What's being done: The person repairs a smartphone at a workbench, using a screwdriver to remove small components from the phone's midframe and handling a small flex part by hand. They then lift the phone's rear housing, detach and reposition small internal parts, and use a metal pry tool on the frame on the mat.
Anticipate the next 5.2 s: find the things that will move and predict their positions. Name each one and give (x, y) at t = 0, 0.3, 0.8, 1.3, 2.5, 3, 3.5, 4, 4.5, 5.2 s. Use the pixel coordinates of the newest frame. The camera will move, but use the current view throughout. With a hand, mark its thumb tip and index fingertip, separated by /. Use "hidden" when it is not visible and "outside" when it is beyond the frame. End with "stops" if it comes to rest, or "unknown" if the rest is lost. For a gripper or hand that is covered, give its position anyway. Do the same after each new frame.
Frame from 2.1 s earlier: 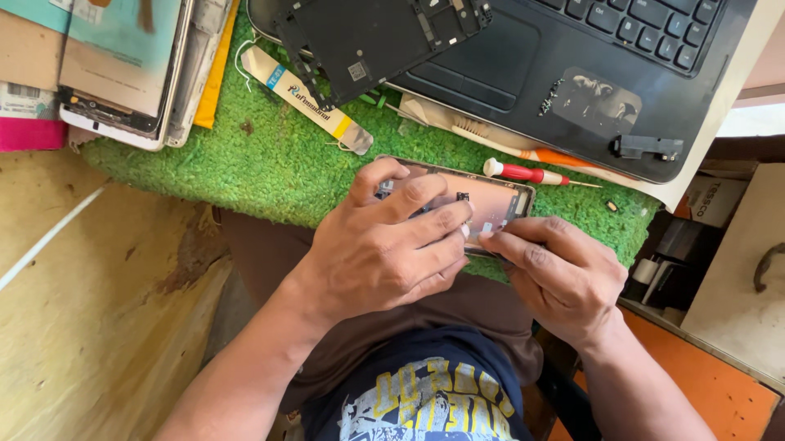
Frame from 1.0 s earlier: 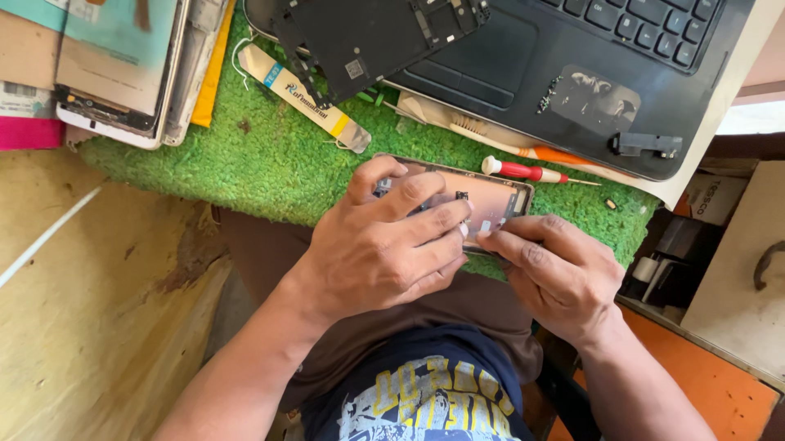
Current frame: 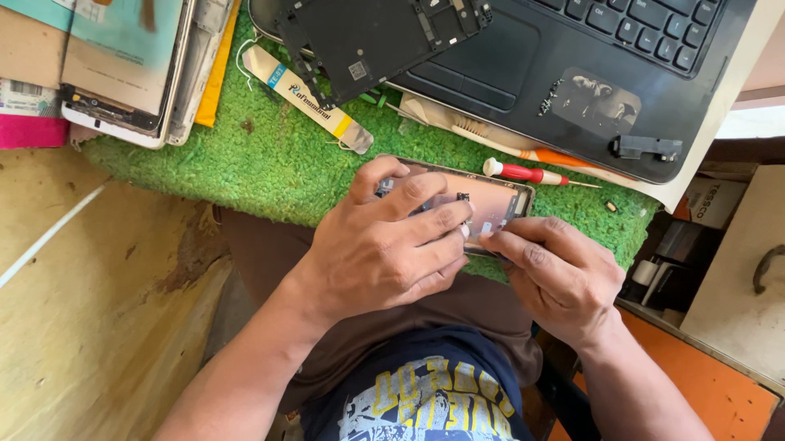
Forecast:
small circuit board with flex cable: (464, 201) (462, 201) (463, 200) (463, 200) (462, 201) (462, 201) (462, 201) (463, 200) (463, 201) (459, 221)
metal pry blade with blue handle: (503, 224) (502, 223) (502, 222) (502, 223) hidden hidden hidden hidden (511, 252) (550, 241)
left hand: (461, 255)/(454, 240) (461, 253)/(453, 241) (459, 256)/(454, 241) (458, 256)/(450, 243) (458, 255)/(449, 242) (459, 256)/(450, 243) (458, 255)/(449, 242) (459, 255)/(451, 242) (455, 257)/(454, 240) (442, 244)/(437, 219)
right hand: (508, 243)/(492, 230) (510, 241)/(492, 230) (505, 241)/(492, 229) (508, 243)/(493, 230) (509, 244)/(490, 232) (511, 244)/(491, 231) (512, 244)/(489, 230) (514, 240)/(490, 230) (521, 238)/(505, 228) (526, 230)/(534, 221)

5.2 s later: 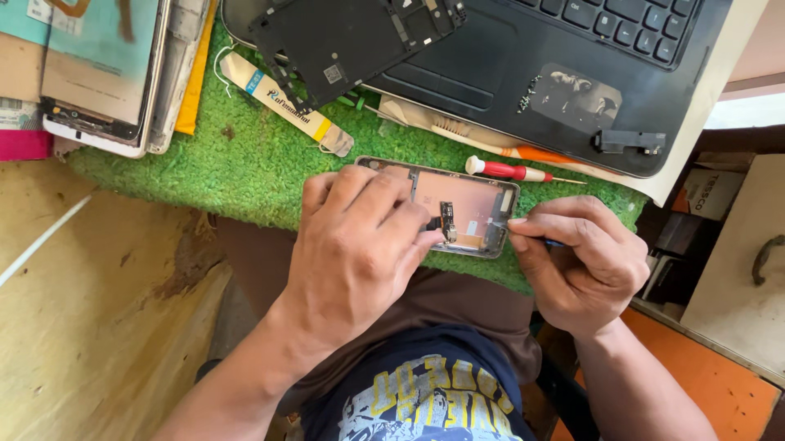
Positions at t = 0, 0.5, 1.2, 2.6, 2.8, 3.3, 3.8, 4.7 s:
small circuit board with flex cable: (448, 220) (508, 399) (467, 255) (463, 251) (465, 253) (443, 267) (443, 274) (443, 281)
metal pry blade with blue handle: (540, 238) (551, 238) (529, 245) (481, 241) (483, 249) (487, 269) (479, 276) (473, 275)
left hand: (432, 244)/(425, 219) (472, 424)/(432, 402) (453, 267)/(444, 246) (458, 264)/(469, 240) (460, 268)/(472, 245) (457, 280)/(460, 268) (464, 280)/(457, 295) (465, 288)/(446, 290)
right hand: (516, 227)/(523, 218) (530, 227)/(536, 220) (522, 252)/(524, 237) (483, 248)/(494, 233) (488, 247)/(493, 230) (496, 274)/(503, 263) (478, 289)/(489, 280) (487, 275)/(490, 271)

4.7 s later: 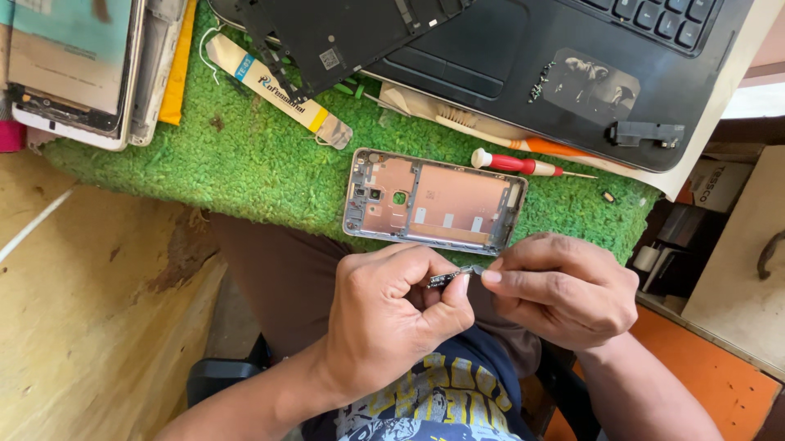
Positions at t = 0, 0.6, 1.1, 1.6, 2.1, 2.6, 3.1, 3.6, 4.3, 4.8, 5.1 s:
right hand: (490, 271)/(494, 267) (486, 269)/(492, 263) (490, 267)/(485, 252) (488, 264)/(482, 257) (484, 264)/(486, 257) (480, 267)/(489, 264) stops

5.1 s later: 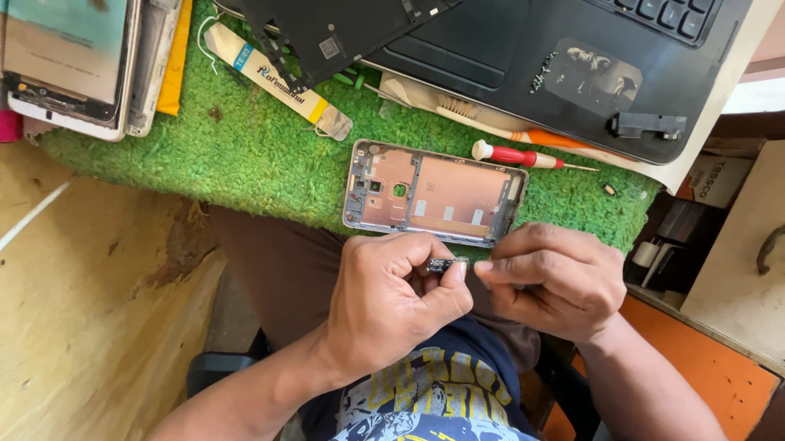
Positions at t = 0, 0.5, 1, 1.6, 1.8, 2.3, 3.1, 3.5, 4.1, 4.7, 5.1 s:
metal pry blade with blue handle: (472, 263) (478, 264) (511, 244) (477, 277) (477, 276) (473, 276) stops
right hand: (481, 265)/(492, 261) (493, 263)/(503, 259) (516, 246)/(532, 235) (478, 290)/(494, 277) (480, 285)/(494, 276) (476, 285)/(491, 273) (470, 283)/(489, 275) stops

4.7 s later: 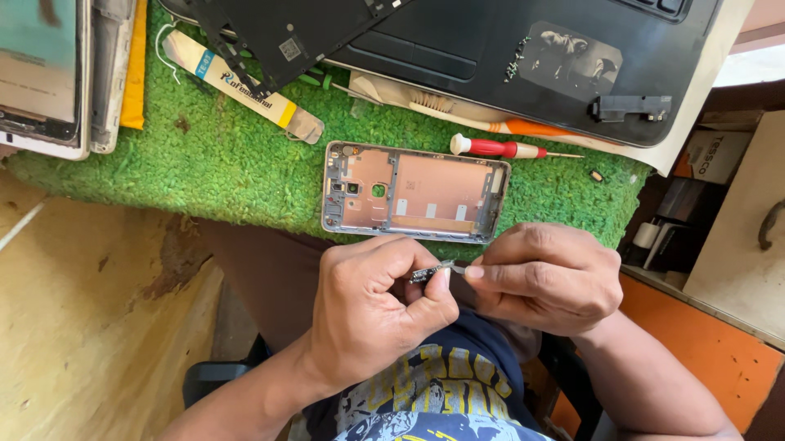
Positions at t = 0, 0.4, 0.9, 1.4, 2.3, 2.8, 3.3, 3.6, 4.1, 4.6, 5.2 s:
small circuit board with flex cable: (429, 271) (429, 272) (429, 271) (430, 272) (430, 272) (427, 286) (425, 252) (424, 225) (483, 235) (467, 204) (441, 177)
metal pry blade with blue handle: (460, 269) (460, 271) (461, 271) (460, 274) (461, 274) (544, 230) (544, 217) (539, 203) (521, 167) (528, 157) (535, 158)
left hand: (448, 278)/(430, 280) (448, 276)/(432, 280) (448, 277)/(430, 282) (451, 278)/(431, 281) (450, 277)/(431, 281) (451, 287)/(425, 306) (474, 381)/(467, 384) (409, 201)/(418, 180) (431, 178)/(435, 158) (414, 164)/(413, 148) (265, 114)/(249, 91)
right hand: (463, 281)/(479, 270) (461, 280)/(479, 272) (463, 277)/(479, 270) (463, 277)/(481, 272) (467, 278)/(487, 271) (537, 227)/(566, 222) (546, 221)/(572, 217) (532, 207)/(553, 207) (502, 164)/(514, 159) (506, 160)/(517, 151) (517, 161)/(529, 150)

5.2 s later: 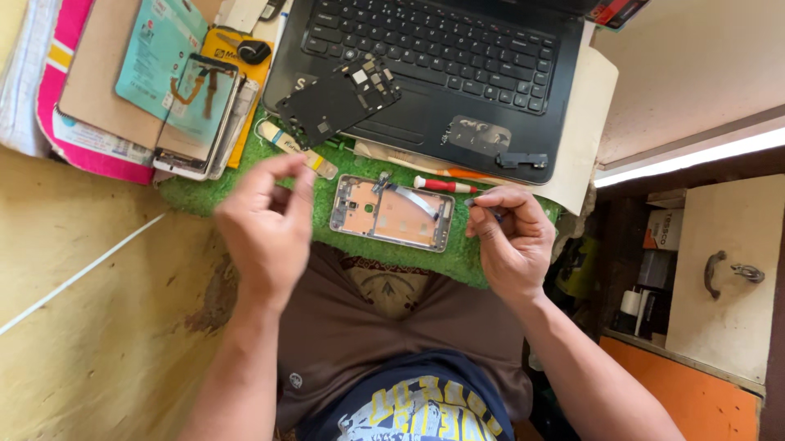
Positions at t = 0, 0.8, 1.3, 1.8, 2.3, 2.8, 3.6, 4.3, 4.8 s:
metal pry blade with blue handle: (489, 208) (483, 213) (485, 216) (480, 226) (475, 237) (470, 249) stops
black phone midframe: (340, 100) (340, 103) (356, 114) (408, 199) (417, 211) (395, 231) (389, 231) (383, 244) (391, 259)
left hand: (307, 170)/(300, 157) (340, 146)/(286, 81) (354, 160)/(292, 83) (374, 236)/(347, 154) (392, 254)/(354, 136) (432, 291)/(419, 195) (425, 295)/(419, 195) (437, 294)/(426, 208) (439, 300)/(438, 227)
right hand: (477, 212)/(484, 203) (477, 217)/(481, 206) (479, 220)/(483, 209) (495, 229)/(488, 217) (491, 223)/(488, 227) (481, 238)/(471, 243) (485, 233)/(470, 235) (473, 260)/(474, 248) (473, 260)/(476, 250)

